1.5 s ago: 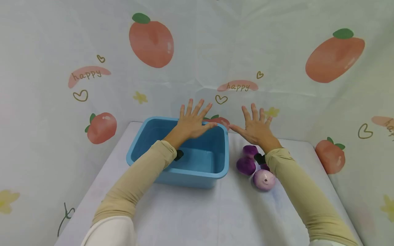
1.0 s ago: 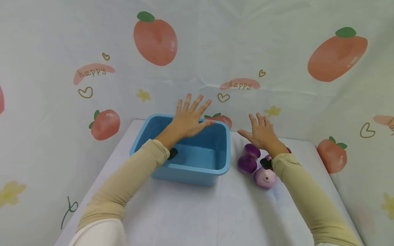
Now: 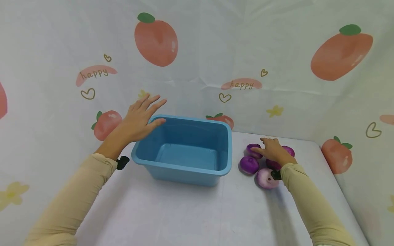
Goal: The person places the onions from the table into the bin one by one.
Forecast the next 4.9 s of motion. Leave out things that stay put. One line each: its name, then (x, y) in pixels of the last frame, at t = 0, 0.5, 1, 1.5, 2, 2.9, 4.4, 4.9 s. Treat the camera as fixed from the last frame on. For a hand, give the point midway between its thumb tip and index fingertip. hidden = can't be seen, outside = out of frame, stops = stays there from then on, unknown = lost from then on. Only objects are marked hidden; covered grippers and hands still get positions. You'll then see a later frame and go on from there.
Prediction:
dark purple onion: (254, 151) (254, 151) (253, 150) (253, 148) (253, 140) (234, 112) (164, 127) (162, 138)
left hand: (162, 110) (149, 120) (147, 126) stops
right hand: (256, 144) (254, 148) (253, 149) (253, 148) (252, 140) (233, 110) (162, 126) (160, 137)

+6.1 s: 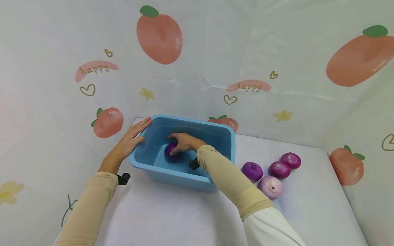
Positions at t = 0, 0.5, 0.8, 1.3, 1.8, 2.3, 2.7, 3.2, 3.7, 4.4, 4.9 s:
purple onion with a pale end: (252, 172) (252, 172) (252, 172) (252, 172) (252, 172) (252, 172) (252, 172) (253, 172) (253, 171) (257, 141) (243, 123)
right hand: (166, 146) (161, 143) (165, 135) (199, 118) (240, 124) (255, 153) (252, 164) (251, 170) (251, 169) (256, 140) (243, 121)

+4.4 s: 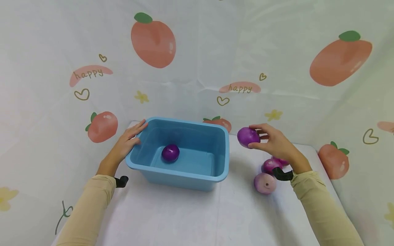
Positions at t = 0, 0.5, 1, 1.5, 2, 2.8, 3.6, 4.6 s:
purple onion with a pale end: (248, 137) (234, 120) (207, 122) (180, 132) (159, 145) (159, 152) (156, 160) (193, 167)
right hand: (248, 137) (235, 120) (206, 122) (176, 131) (154, 143) (154, 151) (151, 159) (154, 152)

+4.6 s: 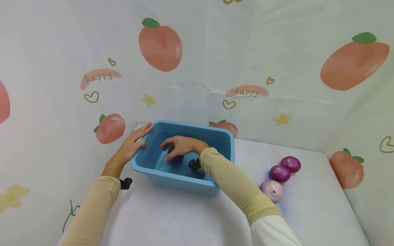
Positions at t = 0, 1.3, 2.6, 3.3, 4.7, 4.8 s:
magenta onion: (291, 164) (291, 164) (291, 164) (291, 165) (239, 130) (234, 128)
right hand: (159, 155) (246, 130) (288, 158) (290, 159) (237, 124) (232, 123)

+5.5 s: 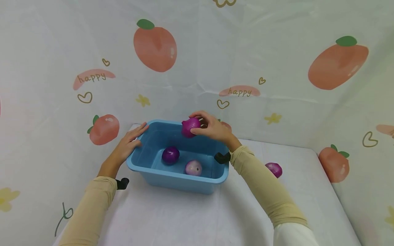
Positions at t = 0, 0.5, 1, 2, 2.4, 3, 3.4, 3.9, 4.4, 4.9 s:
magenta onion: (191, 127) (170, 136) (160, 146) (161, 159) (161, 162) (162, 169) stops
right hand: (189, 124) (169, 135) (158, 144) (160, 158) (160, 158) (160, 153) (160, 140) (190, 128) (234, 132) (267, 146)

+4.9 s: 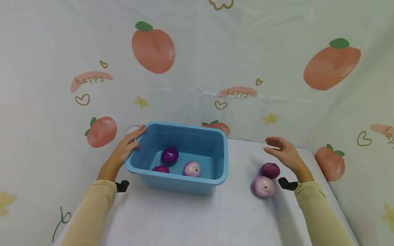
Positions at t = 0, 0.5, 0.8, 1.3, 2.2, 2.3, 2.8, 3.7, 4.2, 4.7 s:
magenta onion: (270, 171) (270, 171) (270, 171) (268, 171) (262, 157) (261, 153) (245, 139) (191, 130) (165, 134) (163, 142)
right hand: (265, 145) (269, 162) (267, 166) (266, 169) (262, 154) (259, 150) (247, 137) (189, 131) (162, 134) (160, 143)

